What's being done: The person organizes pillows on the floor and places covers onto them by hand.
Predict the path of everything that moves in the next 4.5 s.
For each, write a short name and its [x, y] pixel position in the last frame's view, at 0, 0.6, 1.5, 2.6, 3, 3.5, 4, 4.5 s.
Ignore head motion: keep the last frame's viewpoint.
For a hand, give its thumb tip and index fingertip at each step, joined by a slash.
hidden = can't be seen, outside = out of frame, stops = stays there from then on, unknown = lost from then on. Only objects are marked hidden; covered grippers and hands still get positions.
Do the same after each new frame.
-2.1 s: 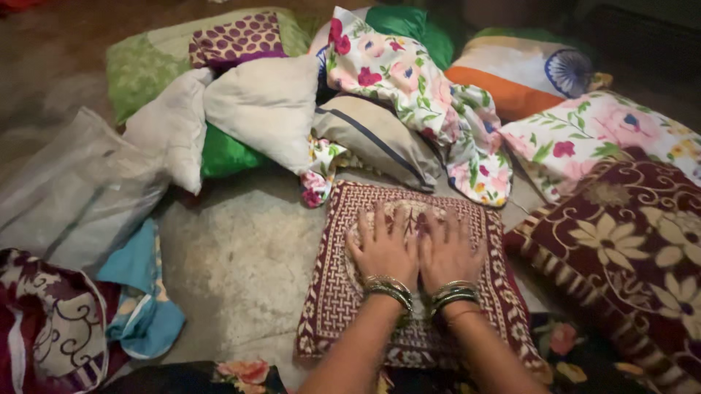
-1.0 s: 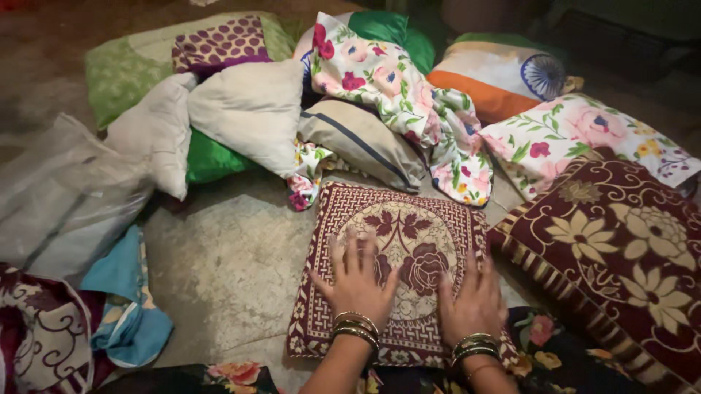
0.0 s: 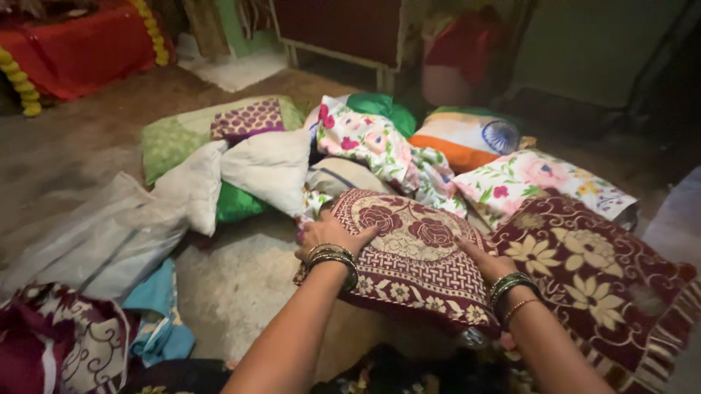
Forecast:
maroon rose-pattern cushion: [403, 254] [569, 248] [541, 295] outside [691, 378] [693, 344] stops
large maroon cushion with beige flowers: [580, 279] [580, 279] [538, 365] outside outside outside hidden hidden
white floral zippered cover: [365, 140] [365, 140] [365, 140] [365, 140] [365, 140] [365, 140] [365, 140] [347, 138]
left hand: [379, 232]/[322, 216] [543, 216]/[493, 204] [664, 296]/[621, 227] outside outside/[700, 365] [460, 264]/[462, 239] [302, 229]/[298, 199] [308, 213]/[286, 194]
right hand: [459, 241]/[487, 265] outside outside/[653, 357] outside outside [644, 276]/[655, 265] [392, 189]/[406, 186] [371, 193]/[380, 194]

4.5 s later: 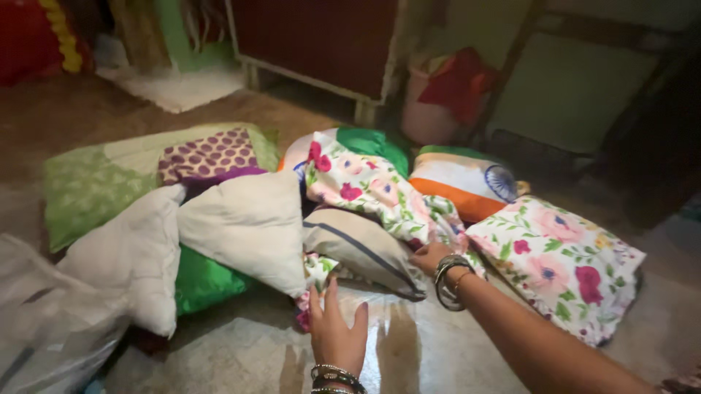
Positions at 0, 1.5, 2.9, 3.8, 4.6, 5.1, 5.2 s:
white floral zippered cover: [367, 192] [372, 263] [433, 329] [434, 354] [422, 362] [408, 374] [406, 371]
left hand: [366, 306]/[331, 280] [369, 286]/[378, 272] [405, 344]/[388, 302] [422, 324]/[413, 305] [402, 326]/[408, 327] [396, 332]/[404, 336] [396, 330]/[403, 333]
right hand: [411, 259]/[416, 258] [416, 271]/[409, 260] [452, 292]/[453, 284] [426, 302]/[420, 287] [498, 304]/[493, 294] [422, 334]/[414, 323] [427, 326]/[424, 318]

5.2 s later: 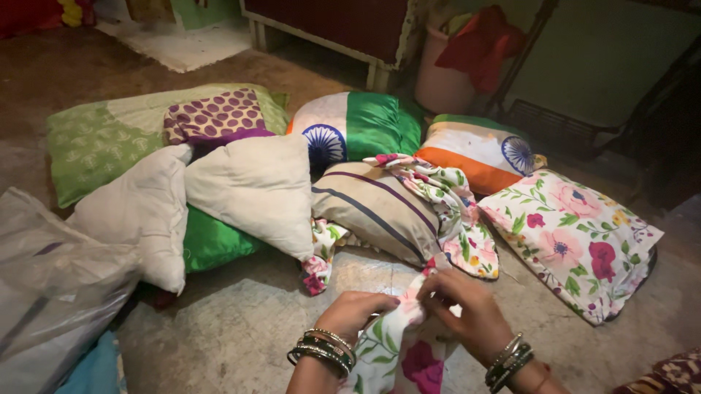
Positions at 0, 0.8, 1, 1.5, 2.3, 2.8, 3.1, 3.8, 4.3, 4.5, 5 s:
white floral zippered cover: [400, 345] [391, 332] [399, 335] [404, 330] [409, 329] [410, 336] [410, 337] [405, 344] [403, 352] [405, 359] [398, 360]
left hand: [391, 302]/[398, 306] [380, 272]/[390, 271] [380, 268]/[388, 290] [397, 292]/[401, 295] [381, 263]/[387, 268] [389, 274]/[394, 273] [389, 277]/[398, 276] [389, 275]/[393, 272] [383, 268]/[386, 271] [382, 268]/[382, 267] [370, 266]/[370, 268]
right hand: [429, 301]/[426, 293] [415, 298]/[420, 276] [424, 307]/[416, 294] [434, 272]/[424, 267] [436, 276]/[423, 282] [432, 275]/[421, 279] [429, 262]/[421, 262] [412, 285]/[413, 273] [396, 280]/[400, 270] [394, 278]/[398, 269] [381, 279]/[380, 274]

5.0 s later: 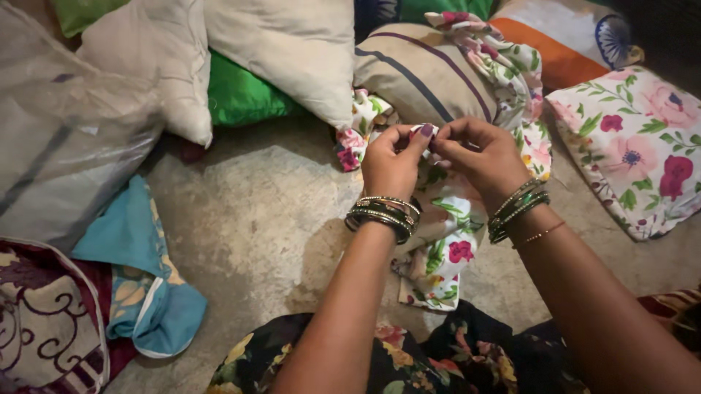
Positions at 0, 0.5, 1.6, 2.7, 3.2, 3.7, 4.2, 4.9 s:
white floral zippered cover: [440, 230] [440, 237] [447, 230] [432, 215] [464, 209] [466, 193] [437, 204] [452, 198]
left hand: [427, 129]/[424, 133] [423, 131]/[414, 135] [427, 146]/[416, 147] [359, 102]/[361, 98] [433, 152]/[421, 115] [426, 127]/[427, 120] [443, 153]/[428, 171] [421, 118]/[418, 122]
right hand: [441, 143]/[439, 138] [430, 144]/[434, 142] [432, 156]/[445, 146] [466, 195]/[456, 175] [461, 173]/[464, 164] [499, 182]/[497, 165] [458, 183]/[472, 179] [507, 215]/[522, 197]

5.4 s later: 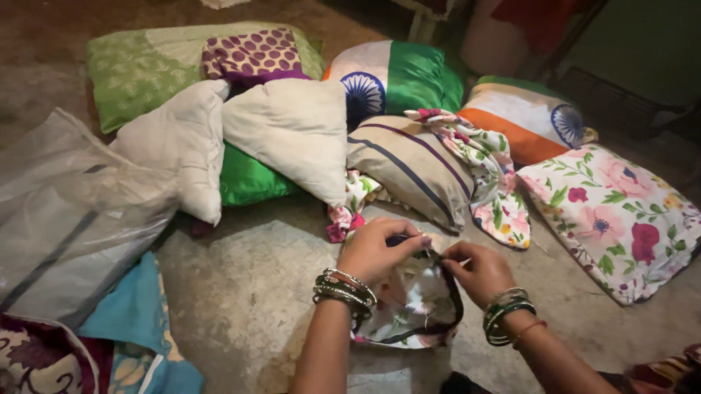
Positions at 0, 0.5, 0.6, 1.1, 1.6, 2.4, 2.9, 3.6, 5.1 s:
white floral zippered cover: [407, 293] [421, 288] [425, 290] [428, 280] [443, 229] [424, 270] stops
green satin pillow: [250, 178] [250, 178] [250, 178] [250, 178] [250, 178] [250, 178] [230, 188] [245, 160] [438, 339]
left hand: [429, 239]/[415, 240] [426, 235]/[418, 239] [432, 272]/[416, 243] [408, 252]/[412, 223] [393, 248]/[385, 241] [276, 196]/[235, 188] [217, 194]/[192, 201] [239, 193]/[223, 195] [390, 325]/[369, 311]
right hand: [446, 263]/[447, 254] [493, 248]/[494, 242] [487, 252]/[494, 243] [481, 224]/[476, 201] [540, 259]/[546, 259] [331, 170]/[329, 172] [237, 200]/[222, 165] [264, 153]/[257, 129] [488, 303]/[503, 307]

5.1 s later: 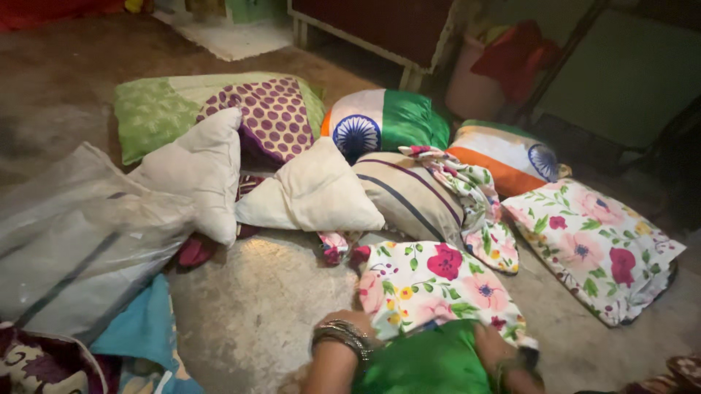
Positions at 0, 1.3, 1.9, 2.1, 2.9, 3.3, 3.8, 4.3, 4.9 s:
white floral zippered cover: [438, 290] [422, 289] [403, 279] [404, 281] [403, 282] [408, 284] [416, 279] [423, 289] [416, 285]
green satin pillow: [429, 361] outside outside outside outside outside outside outside outside
left hand: [381, 340]/[362, 329] [419, 338]/[416, 326] [424, 341]/[427, 317] [434, 342]/[436, 315] [444, 343]/[464, 326] [446, 337]/[455, 333] [451, 328]/[450, 321] [449, 340]/[446, 335] [478, 333]/[475, 327]
right hand: [476, 325]/[490, 330] [489, 355]/[513, 345] [443, 312]/[466, 296] [466, 324]/[481, 307] [471, 322]/[471, 331] [483, 330]/[480, 330] [484, 329]/[479, 332] [499, 345]/[496, 352] [482, 324]/[474, 332]

